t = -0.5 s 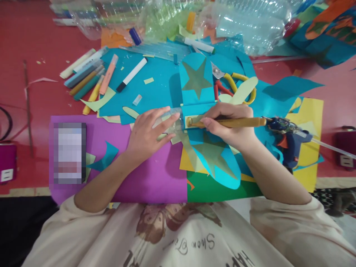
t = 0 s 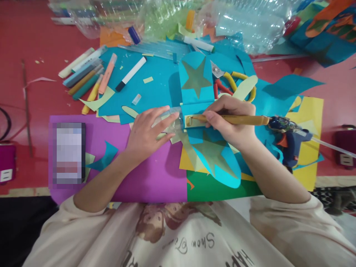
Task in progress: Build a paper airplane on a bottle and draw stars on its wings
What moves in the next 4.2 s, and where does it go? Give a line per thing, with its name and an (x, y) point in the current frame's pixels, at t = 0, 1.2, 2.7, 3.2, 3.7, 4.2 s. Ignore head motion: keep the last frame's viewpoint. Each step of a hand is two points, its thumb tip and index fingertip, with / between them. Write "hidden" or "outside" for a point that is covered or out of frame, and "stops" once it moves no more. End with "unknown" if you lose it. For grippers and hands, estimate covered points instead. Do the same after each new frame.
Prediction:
right hand: (204, 111)/(208, 124) (199, 116)/(207, 129) (206, 108)/(210, 120) (202, 110)/(207, 120) (198, 115)/(203, 125) (201, 117)/(206, 128)

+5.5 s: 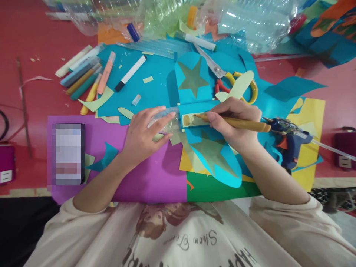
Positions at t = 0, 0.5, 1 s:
right hand: (203, 114)/(209, 123) (209, 111)/(214, 126) (203, 118)/(213, 130)

